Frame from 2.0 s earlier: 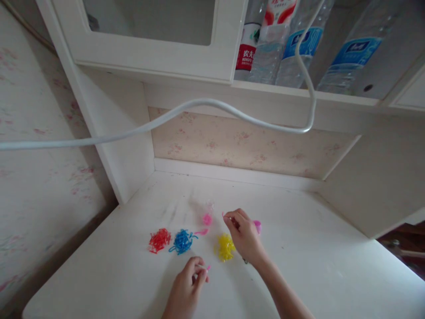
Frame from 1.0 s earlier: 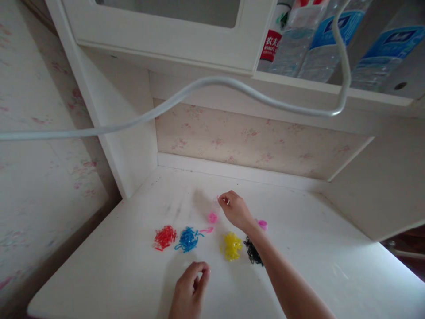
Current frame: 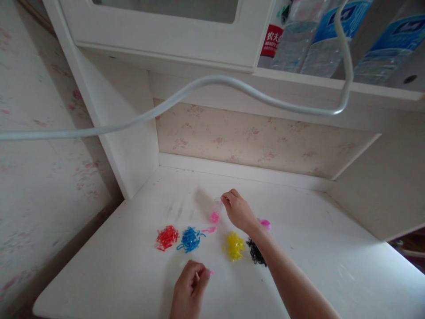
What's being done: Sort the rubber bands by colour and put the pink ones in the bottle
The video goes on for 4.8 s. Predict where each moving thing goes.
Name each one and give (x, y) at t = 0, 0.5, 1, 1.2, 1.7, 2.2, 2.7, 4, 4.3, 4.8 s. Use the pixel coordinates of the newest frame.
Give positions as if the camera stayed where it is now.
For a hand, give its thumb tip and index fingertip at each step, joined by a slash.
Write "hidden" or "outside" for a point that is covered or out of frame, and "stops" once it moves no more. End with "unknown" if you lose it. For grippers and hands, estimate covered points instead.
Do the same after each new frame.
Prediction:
pink rubber band: (211, 272) (212, 271) (210, 278) (211, 277) (216, 249) (221, 198) (221, 202) hidden hidden hidden
pink rubber band: hidden hidden hidden hidden (214, 232) (224, 256) (230, 262) (228, 260) (228, 252) (226, 198)
pink rubber band: hidden hidden hidden hidden hidden hidden hidden (212, 230) (211, 242) hidden
left hand: (209, 269)/(206, 281) (210, 270)/(208, 281) (206, 271)/(205, 286) (207, 272)/(206, 286) (210, 245)/(212, 246) (221, 196)/(221, 197) (221, 201)/(222, 202) (209, 233)/(210, 234) (209, 246)/(211, 248) (206, 258)/(210, 266)
right hand: (224, 198)/(221, 201) (224, 209)/(220, 212) (208, 231)/(207, 235) (210, 231)/(207, 235) (220, 238)/(214, 237) (229, 266)/(221, 257) (232, 265)/(226, 258) (231, 262)/(227, 261) (233, 259)/(230, 258) (232, 195)/(232, 193)

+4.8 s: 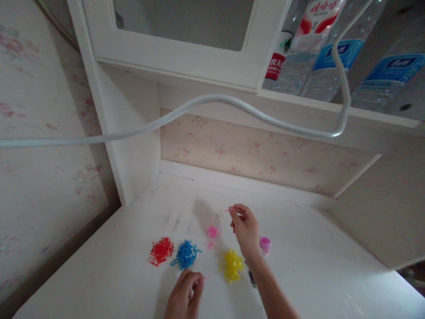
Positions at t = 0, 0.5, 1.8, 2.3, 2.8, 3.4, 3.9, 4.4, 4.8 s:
pink rubber band: hidden hidden (217, 246) (217, 246) (217, 246) (210, 245) (215, 239) (215, 248) (215, 257)
left hand: (203, 276)/(206, 286) (199, 276)/(204, 281) (216, 208)/(215, 210) (220, 210)/(219, 211) (214, 214)/(214, 215) (194, 279)/(197, 275) (194, 281)/(198, 279) (202, 265)/(205, 260) (209, 263)/(210, 268)
right hand: (232, 208)/(233, 206) (225, 208)/(226, 205) (230, 291)/(225, 294) unknown

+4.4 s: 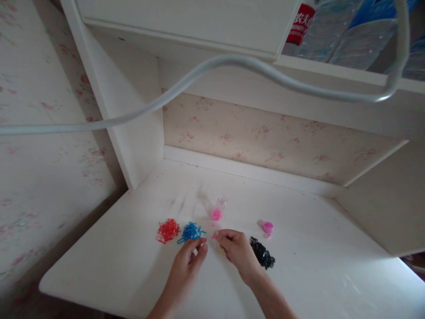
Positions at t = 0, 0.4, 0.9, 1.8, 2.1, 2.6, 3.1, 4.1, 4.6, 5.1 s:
pink rubber band: (219, 231) (219, 240) (231, 194) hidden hidden hidden hidden hidden hidden hidden
left hand: (206, 246)/(209, 241) (213, 245)/(214, 249) (202, 259)/(204, 267) (211, 243)/(212, 245) (223, 202)/(224, 203) (226, 195)/(227, 197) (212, 243)/(213, 244) (211, 278)/(215, 286) stops

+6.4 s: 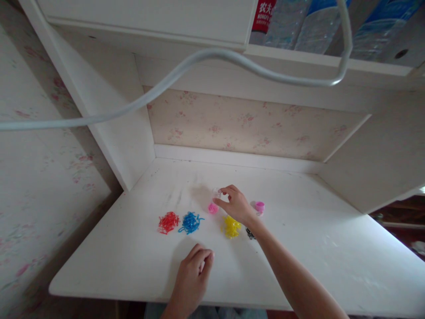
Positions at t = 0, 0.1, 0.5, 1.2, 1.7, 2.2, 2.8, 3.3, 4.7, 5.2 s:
yellow rubber band: hidden hidden hidden hidden hidden hidden (224, 226) (225, 224) (219, 194) (220, 196)
yellow rubber band: hidden hidden hidden hidden hidden (237, 233) (245, 228) (248, 230) (246, 232) (244, 232)
left hand: (213, 255)/(216, 263) (213, 254)/(217, 262) (214, 254)/(218, 262) (213, 251)/(217, 254) (222, 234)/(223, 236) (223, 230)/(224, 231) (220, 229)/(222, 231) (222, 227)/(224, 229) (216, 191)/(217, 193) (216, 193)/(219, 195)
right hand: (216, 200)/(217, 194) (216, 201)/(217, 196) (217, 204)/(218, 197) (238, 220)/(235, 220) (239, 236)/(234, 230) (240, 233)/(235, 235) (248, 232)/(243, 232) stops

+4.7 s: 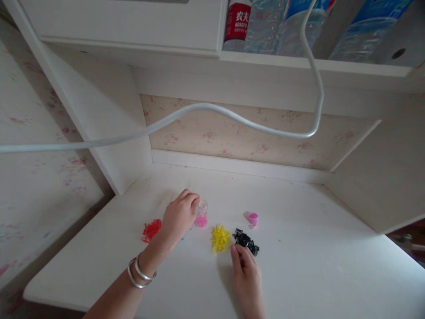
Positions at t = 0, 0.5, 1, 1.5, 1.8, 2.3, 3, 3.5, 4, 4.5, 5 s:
yellow rubber band: (230, 246) (229, 246) (230, 243) (224, 227) (209, 203) hidden hidden hidden hidden hidden hidden
yellow rubber band: hidden hidden hidden hidden (205, 250) (190, 251) (201, 202) hidden hidden hidden hidden
yellow rubber band: hidden hidden hidden hidden hidden hidden hidden hidden hidden (212, 249) (199, 256)
left hand: (198, 199)/(201, 201) (198, 201)/(202, 203) (199, 242)/(203, 245) (211, 251)/(211, 251) (199, 251)/(203, 255) (184, 252)/(187, 258) (197, 199)/(200, 198) (198, 203)/(201, 202) (210, 256)/(211, 254) (209, 251)/(213, 256) (193, 258)/(197, 263)
right hand: (233, 249)/(229, 251) (232, 250)/(228, 248) (233, 249)/(230, 249) (228, 226)/(224, 228) (214, 202)/(211, 204) (209, 198)/(206, 201) (218, 250)/(220, 247) (225, 250)/(223, 253) (232, 248)/(227, 246) (227, 250)/(223, 251) (225, 253)/(221, 253)

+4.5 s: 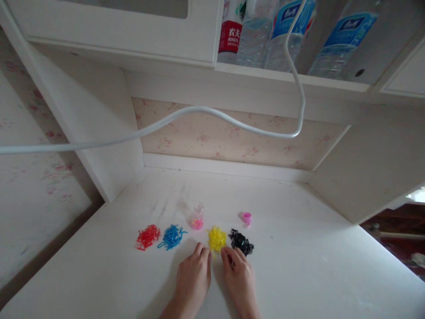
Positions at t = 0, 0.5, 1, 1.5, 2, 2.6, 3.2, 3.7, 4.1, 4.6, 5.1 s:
yellow rubber band: (210, 251) (197, 258) (197, 262) (198, 263) (197, 265) (198, 227) (200, 207) hidden hidden hidden hidden
yellow rubber band: hidden hidden (214, 252) (215, 252) (216, 252) (216, 252) (218, 252) (220, 247) (204, 202) (201, 203) hidden
left hand: (207, 253)/(210, 258) (192, 261)/(195, 266) (193, 264)/(195, 268) (193, 264)/(196, 266) (192, 263)/(195, 269) (194, 236)/(197, 243) (196, 200)/(199, 205) (200, 229)/(203, 231) (209, 252)/(212, 249) (203, 248)/(209, 248) (205, 244)/(211, 248)
right hand: (225, 250)/(220, 251) (223, 253)/(218, 253) (217, 261)/(212, 258) (218, 261)/(214, 256) (217, 260)/(214, 256) (219, 259)/(215, 255) (221, 257)/(217, 255) (223, 249)/(219, 247) (209, 202)/(205, 203) (204, 202)/(201, 200) (224, 247)/(221, 246)

